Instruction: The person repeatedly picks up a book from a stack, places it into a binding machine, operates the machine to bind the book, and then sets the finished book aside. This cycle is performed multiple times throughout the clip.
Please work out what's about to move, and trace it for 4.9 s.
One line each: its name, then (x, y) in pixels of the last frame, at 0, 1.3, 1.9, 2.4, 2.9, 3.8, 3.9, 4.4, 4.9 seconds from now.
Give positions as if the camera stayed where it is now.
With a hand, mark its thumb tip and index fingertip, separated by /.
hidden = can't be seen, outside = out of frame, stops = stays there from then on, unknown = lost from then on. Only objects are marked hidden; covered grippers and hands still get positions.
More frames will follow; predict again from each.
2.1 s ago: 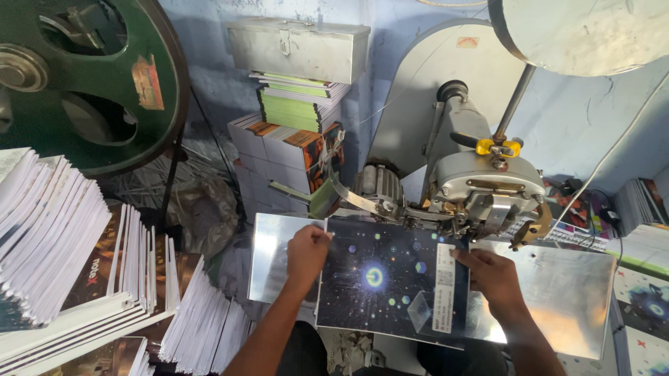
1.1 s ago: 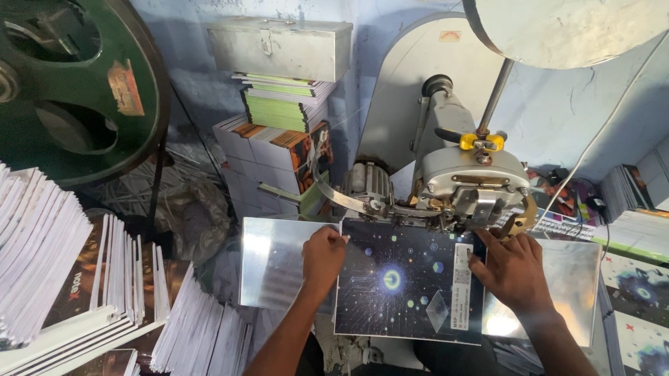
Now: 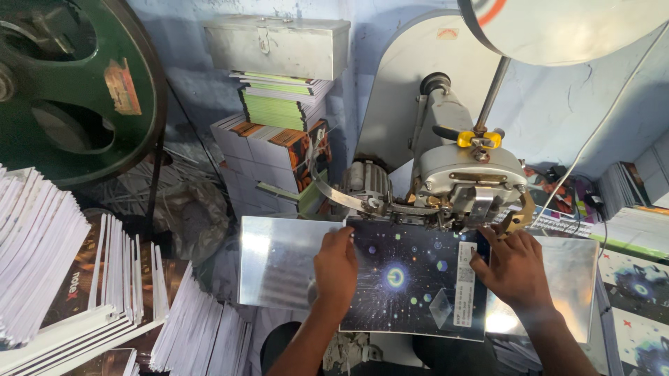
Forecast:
notebook with dark blue and white cover: (414, 278) (458, 285) (458, 285) (471, 283) (488, 286) (509, 290) stops
left hand: (348, 240)/(350, 227) (393, 251)/(401, 239) (393, 253)/(400, 239) (404, 249)/(410, 239) (417, 256)/(425, 243) (435, 261)/(446, 245) (438, 260)/(445, 247) (437, 262)/(448, 245) (442, 275)/(445, 242)
right hand: (474, 259)/(482, 226) (496, 265)/(497, 229) (495, 263)/(500, 230) (478, 259)/(481, 224) (460, 254)/(472, 232) (478, 258)/(491, 236) (480, 258)/(490, 235) (481, 259)/(492, 235) (501, 273)/(504, 254)

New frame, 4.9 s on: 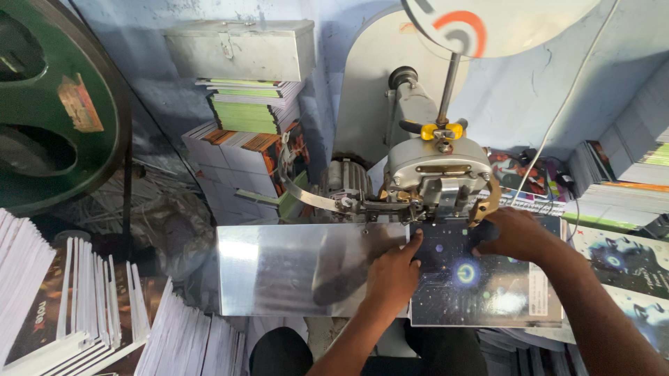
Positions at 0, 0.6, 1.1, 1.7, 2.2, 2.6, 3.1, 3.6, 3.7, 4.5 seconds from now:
notebook with dark blue and white cover: (486, 270) (515, 274) (546, 265) (628, 254) (612, 247) (594, 256) (618, 255) (630, 257) (632, 257) (619, 271)
left hand: (419, 263)/(420, 231) (458, 284)/(447, 249) (513, 313)/(504, 292) (621, 316)/(592, 266) (586, 262)/(607, 248) (559, 274)/(567, 255) (548, 262)/(551, 258) (544, 255)/(549, 255) (545, 253)/(548, 257) (541, 263)/(545, 255)
right hand: (477, 256)/(480, 238) (508, 252)/(504, 214) (555, 256)/(563, 243) (643, 262)/(664, 252) (590, 271)/(603, 242) (542, 297)/(566, 253) (573, 320)/(583, 301) (653, 348)/outside (660, 355)/outside (651, 366)/(662, 350)

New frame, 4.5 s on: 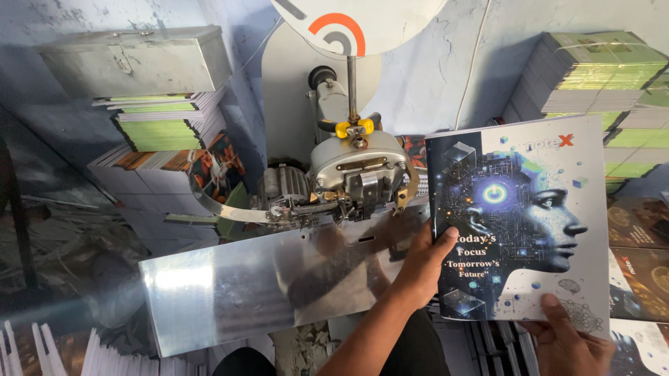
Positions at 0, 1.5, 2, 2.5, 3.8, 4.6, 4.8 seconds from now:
notebook with dark blue and white cover: (517, 225) (527, 228) (496, 265) (479, 284) hidden hidden hidden
left hand: (454, 231)/(459, 223) (426, 246)/(404, 220) (422, 251)/(404, 220) (422, 253)/(403, 222) (347, 263)/(344, 243) (229, 266)/(224, 245) (188, 269)/(179, 247)
right hand: (551, 300)/(558, 283) (552, 266)/(557, 264) (512, 279)/(528, 258) (465, 231)/(501, 203) (364, 233)/(372, 203) (324, 250)/(321, 230) (303, 248)/(294, 227)

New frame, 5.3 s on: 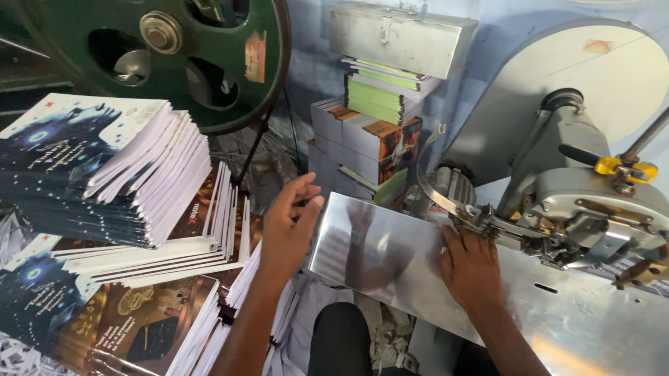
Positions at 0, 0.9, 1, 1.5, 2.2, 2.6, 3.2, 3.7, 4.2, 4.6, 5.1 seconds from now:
notebook with dark blue and white cover: (79, 136) (79, 136) (79, 136) (67, 141) (112, 162) (151, 175) (203, 189) (307, 212) (359, 240) (380, 246) (393, 255)
left hand: (318, 201)/(312, 176) (158, 177)/(138, 151) (144, 174)/(108, 144) (140, 181)/(117, 166) (175, 201)/(182, 177) (219, 223)/(224, 197) (258, 273)/(267, 240) (261, 214)/(262, 182) (353, 203)/(355, 171) (376, 211)/(378, 183) (372, 213)/(365, 183)
right hand: (445, 251)/(448, 226) (440, 250)/(448, 225) (441, 251)/(448, 226) (439, 251)/(448, 227) (384, 250)/(392, 221) (307, 193)/(295, 201) (282, 210)/(278, 200) (375, 235)/(369, 215) (420, 261)/(414, 240) (440, 271)/(432, 251) (455, 278)/(448, 254)

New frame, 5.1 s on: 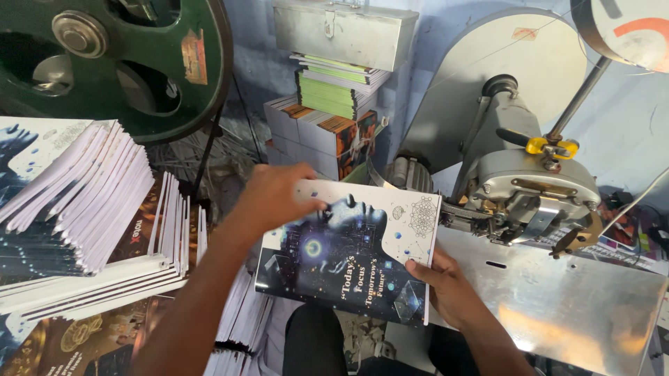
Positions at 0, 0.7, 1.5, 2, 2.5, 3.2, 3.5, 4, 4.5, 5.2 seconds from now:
notebook with dark blue and white cover: (347, 249) (342, 245) (303, 238) (298, 249) (277, 244) (292, 216) (307, 232) (317, 241) (328, 247) (346, 252)
left hand: (323, 208)/(313, 178) (267, 263)/(276, 247) (243, 277)/(246, 254) (228, 277)/(236, 257) (173, 252)/(205, 252) (230, 216)/(229, 208) (255, 201)/(254, 200) (272, 198)/(267, 198) (285, 201)/(281, 203) (300, 206)/(293, 209)
right hand: (411, 264)/(404, 240) (408, 263)/(399, 245) (398, 278)/(391, 241) (377, 307)/(360, 285) (348, 307)/(336, 292) (352, 256)/(345, 246) (363, 240)/(357, 237) (373, 234)/(369, 233) (382, 230)/(389, 247) (401, 234)/(407, 248)

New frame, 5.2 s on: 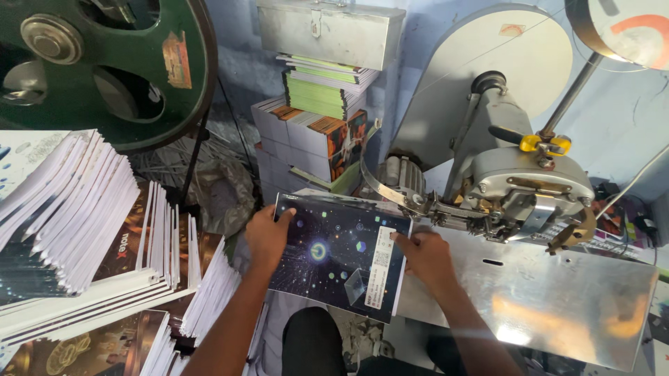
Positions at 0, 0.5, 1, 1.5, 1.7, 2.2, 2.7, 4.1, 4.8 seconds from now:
notebook with dark blue and white cover: (340, 256) (343, 256) (348, 259) (378, 266) (390, 268) (419, 274) (434, 275) (467, 285) (485, 288)
left hand: (292, 211)/(285, 213) (296, 211)/(278, 204) (303, 212)/(285, 205) (332, 219)/(318, 227) (343, 220)/(328, 228) (372, 227)/(354, 230) (388, 230)/(369, 231) (409, 250)/(411, 232) (425, 254)/(428, 233)
right hand: (394, 236)/(401, 250) (400, 237)/(404, 250) (405, 239)/(409, 253) (439, 243)/(445, 258) (453, 245)/(463, 265) (485, 251)/(494, 265) (502, 261)/(515, 234) (509, 266)/(519, 236) (514, 266)/(522, 233)

